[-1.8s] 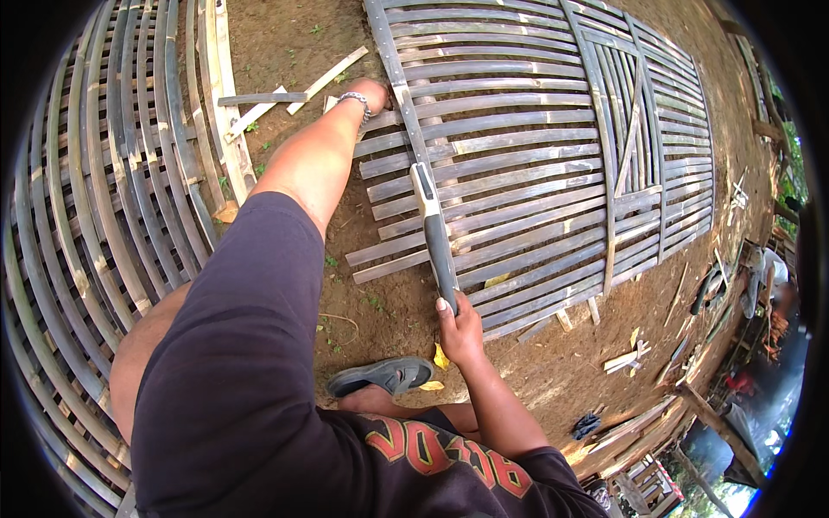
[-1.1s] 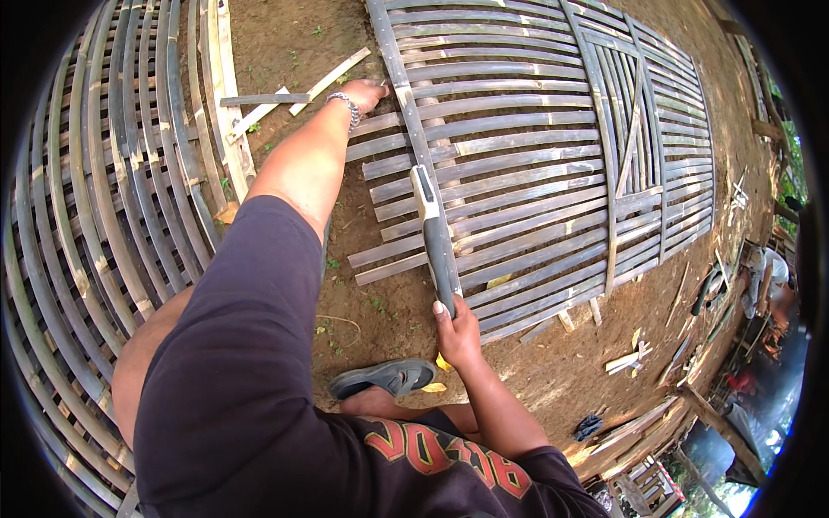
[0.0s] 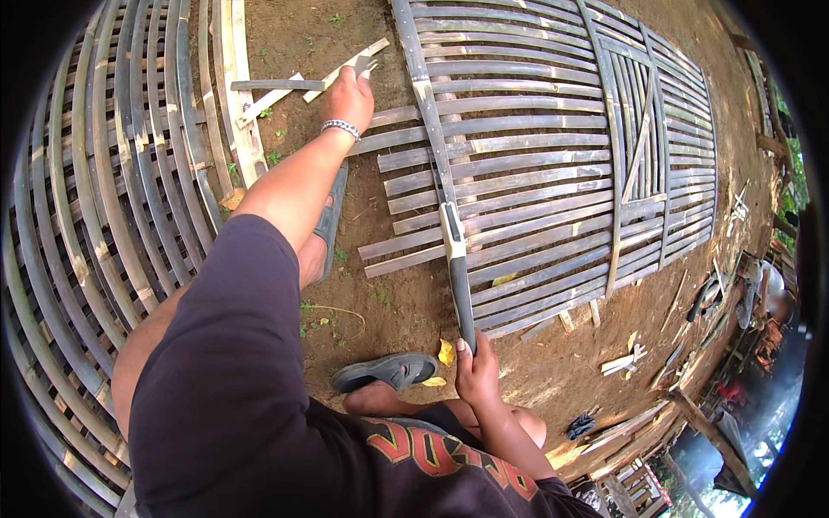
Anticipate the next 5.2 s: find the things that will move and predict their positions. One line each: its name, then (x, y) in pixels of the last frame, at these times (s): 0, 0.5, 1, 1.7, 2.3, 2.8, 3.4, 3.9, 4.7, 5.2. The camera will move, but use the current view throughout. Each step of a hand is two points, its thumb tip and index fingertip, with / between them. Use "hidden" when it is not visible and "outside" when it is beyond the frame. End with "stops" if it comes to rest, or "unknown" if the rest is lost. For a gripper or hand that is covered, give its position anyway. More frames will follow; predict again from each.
hand saw with grey and white handle: (452, 236) (448, 218) (441, 198) (432, 155) (447, 207) (430, 148) (445, 232) (431, 159) (434, 164) (438, 198)
short pale bamboo offcut: (363, 63) (371, 86) stops
brownish bamboo slat offcut: (385, 118) (370, 120) (370, 119) (375, 121) (370, 121) (375, 119) (367, 124) (378, 122) (375, 124) (365, 129)
left hand: (366, 76)/(355, 78) (397, 114)/(386, 113) (394, 111)/(384, 114) (397, 112)/(387, 115) (394, 115)/(385, 118) (394, 114)/(386, 116) (391, 112)/(382, 114) (394, 112)/(386, 114) (395, 111)/(387, 114) (396, 116)/(388, 123)
right hand: (458, 334)/(467, 322) (460, 325)/(469, 312) (448, 304)/(458, 297) (443, 276)/(455, 275) (451, 299)/(462, 294) (439, 263)/(452, 264) (445, 313)/(456, 307) (439, 275)/(450, 277) (444, 275)/(454, 278) (452, 289)/(464, 290)

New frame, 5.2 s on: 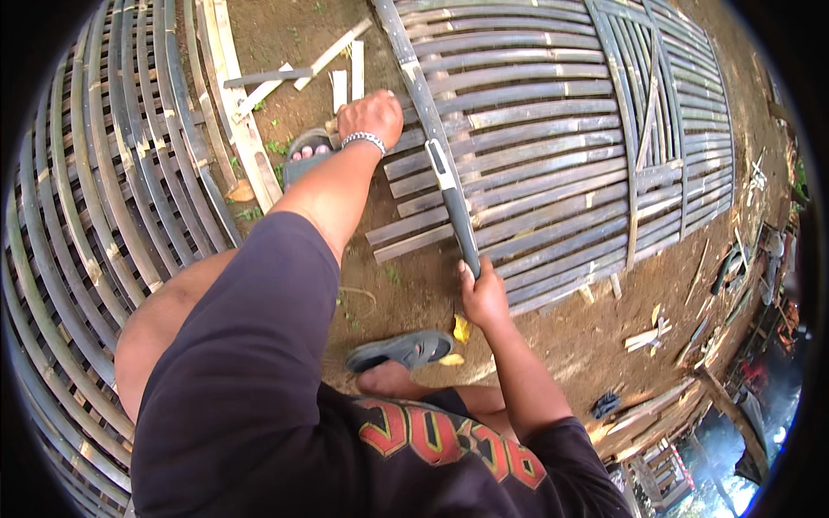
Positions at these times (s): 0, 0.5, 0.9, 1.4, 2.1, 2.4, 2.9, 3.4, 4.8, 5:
hand saw with grey and white handle: (440, 170) (429, 125) (448, 176) (466, 223) (473, 249) (461, 221) (456, 211) (437, 165) (438, 156) (467, 168)
grey bamboo slat offcut: (370, 122) (374, 122) (372, 123) (371, 120) (373, 119) (371, 121) (372, 122) (374, 121) (365, 116) (332, 60)
left hand: (390, 92)/(384, 100) (387, 96)/(382, 104) (383, 94)/(377, 98) (387, 95)/(382, 109) (384, 95)/(380, 109) (387, 94)/(382, 107) (389, 93)/(383, 105) (387, 91)/(381, 104) (379, 86)/(372, 98) (342, 38)/(332, 56)
right hand: (461, 262)/(474, 263) (454, 249)/(470, 252) (467, 282)/(478, 284) (470, 299)/(480, 298) (470, 318)/(481, 309) (469, 306)/(480, 300) (463, 292)/(477, 289) (458, 279)/(471, 275) (456, 260)/(469, 263) (487, 277)/(491, 276)

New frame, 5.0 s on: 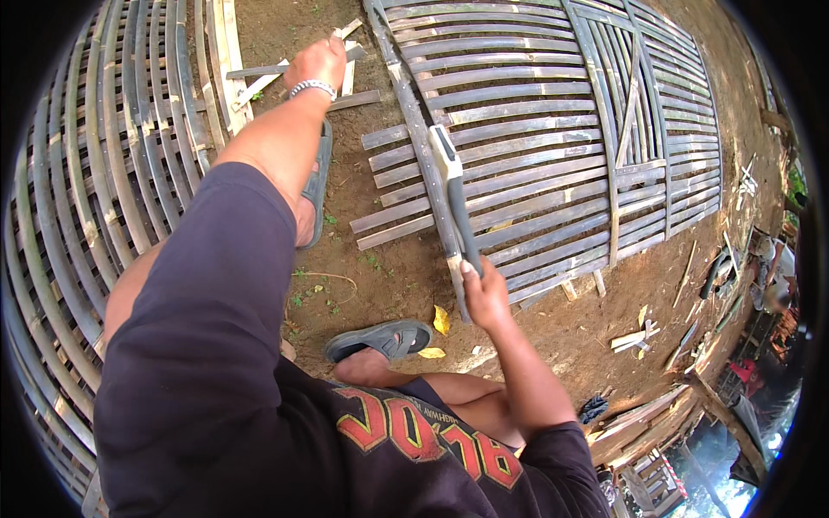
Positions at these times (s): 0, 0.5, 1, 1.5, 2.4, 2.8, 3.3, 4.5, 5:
hand saw with grey and white handle: (446, 157) (562, 132) (555, 242) (511, 228) (446, 234) (436, 225) (431, 165) stops
grey bamboo slat offcut: (326, 57) (185, 85) (253, 181) stops
left hand: (336, 37)/(327, 54) (190, 57)/(169, 91) (391, 141)/(374, 113) (393, 121)/(388, 119) (378, 130)/(367, 119) (388, 115)/(379, 117) (394, 109)/(388, 117) stops
right hand: (464, 260)/(470, 262) (544, 255)/(549, 257) (547, 348)/(553, 343) (520, 328)/(526, 320) (466, 337)/(475, 320) (443, 320)/(462, 296) (445, 275)/(459, 258) (445, 266)/(459, 264) (448, 275)/(460, 274)

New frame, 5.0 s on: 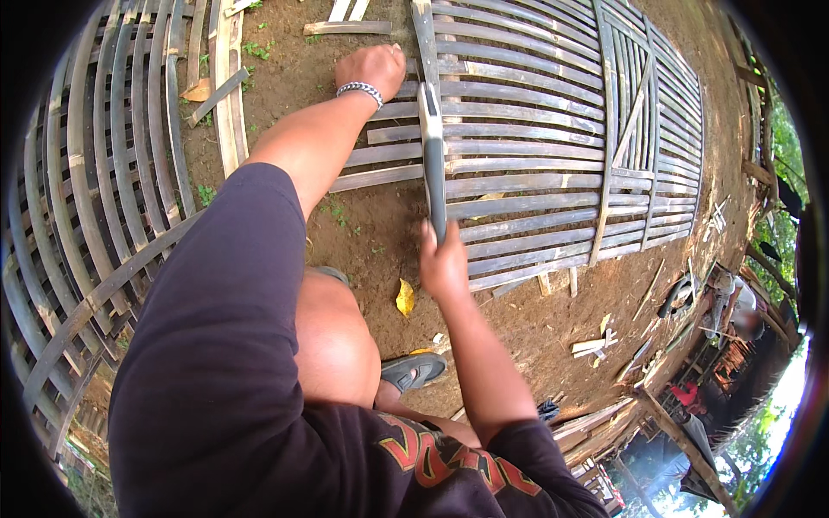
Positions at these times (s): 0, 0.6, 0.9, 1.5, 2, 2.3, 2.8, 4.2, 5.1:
hand saw with grey and white handle: (430, 114) (439, 195) (439, 200) (432, 109) (433, 127) (432, 92) (435, 168) (435, 154) (430, 165)
grey bamboo slat offcut: (381, 66) (373, 64) (378, 65) (380, 64) (378, 65) (384, 64) (377, 66) (372, 67) (338, 99)
short grey bamboo slat offcut: (407, 89) (407, 89) (407, 89) (407, 89) (407, 89) (407, 89) (407, 89) (407, 89) (393, 127)
left hand: (398, 48)/(389, 62) (392, 45)/(384, 60) (390, 44)/(383, 60) (398, 45)/(389, 59) (397, 47)/(388, 61) (398, 47)/(389, 61) (394, 48)/(386, 61) (375, 51)/(368, 61) (402, 92)/(390, 103)
right hand: (426, 243)/(439, 244) (433, 284)/(446, 275) (429, 292)/(443, 283) (428, 233)/(441, 237) (427, 248)/(440, 248) (427, 219)/(441, 221) (426, 279)/(440, 272) (434, 264)/(446, 269) (427, 276)/(440, 272)

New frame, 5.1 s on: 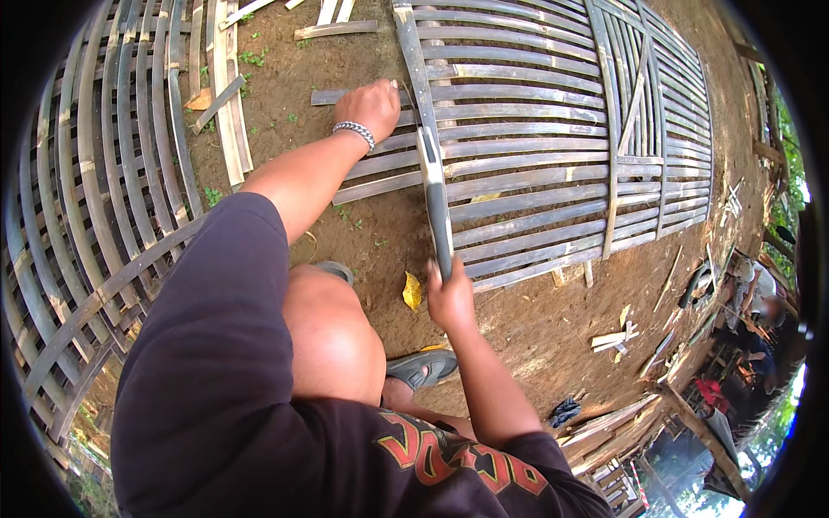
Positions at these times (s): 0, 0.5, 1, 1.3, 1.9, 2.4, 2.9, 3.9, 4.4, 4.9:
hand saw with grey and white handle: (430, 157) (441, 221) (434, 149) (444, 221) (433, 152) (445, 235) (438, 198) (431, 172) (431, 159) (446, 264)
short grey bamboo slat offcut: (386, 119) (384, 117) (390, 116) (381, 118) (387, 118) (385, 119) (387, 119) (368, 99) stops
left hand: (396, 87)/(386, 99) (393, 92)/(384, 104) (399, 86)/(389, 99) (395, 87)/(387, 99) (396, 85)/(387, 98) (394, 84)/(385, 96) (391, 84)/(383, 94) (398, 106)/(384, 119) stops
right hand: (432, 269)/(446, 265) (432, 304)/(447, 297) (434, 269)/(449, 269) (435, 306)/(449, 301) (433, 276)/(446, 276) (438, 308)/(449, 304) (437, 291)/(448, 287) (436, 286)/(451, 281) (434, 274)/(448, 271) (437, 333)/(451, 325)

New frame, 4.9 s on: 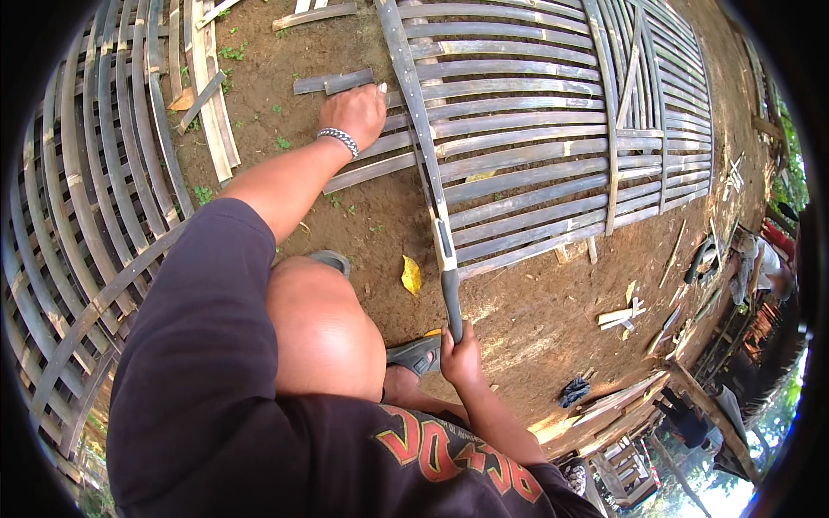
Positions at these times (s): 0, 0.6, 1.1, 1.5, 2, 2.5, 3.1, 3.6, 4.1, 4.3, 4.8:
hand saw with grey and white handle: (444, 246) (420, 127) (434, 202) (436, 217) (433, 220) (424, 189) (408, 152) (422, 216) (459, 215) (439, 213) (421, 166)
bamboo slat offcut with pale underside: (377, 124) (381, 125) (375, 124) (374, 125) (367, 122) (350, 97) (341, 99) (350, 109) (330, 114) (321, 116) (321, 116)
left hand: (382, 89)/(370, 104) (386, 88)/(374, 101) (384, 90)/(372, 102) (381, 88)/(369, 100) (377, 85)/(367, 95) (369, 62)/(355, 80) (367, 66)/(352, 83) (366, 73)/(353, 91) (360, 85)/(346, 82) (382, 111)/(367, 113) (386, 110)/(367, 117)
right hand: (438, 317)/(452, 308) (424, 247)/(441, 249) (436, 298)/(451, 288) (435, 294)/(452, 290) (436, 307)/(448, 305) (443, 281)/(450, 273) (428, 252)/(438, 255) (437, 298)/(445, 296) (463, 310)/(465, 300) (455, 312)/(459, 303) (437, 279)/(447, 275)

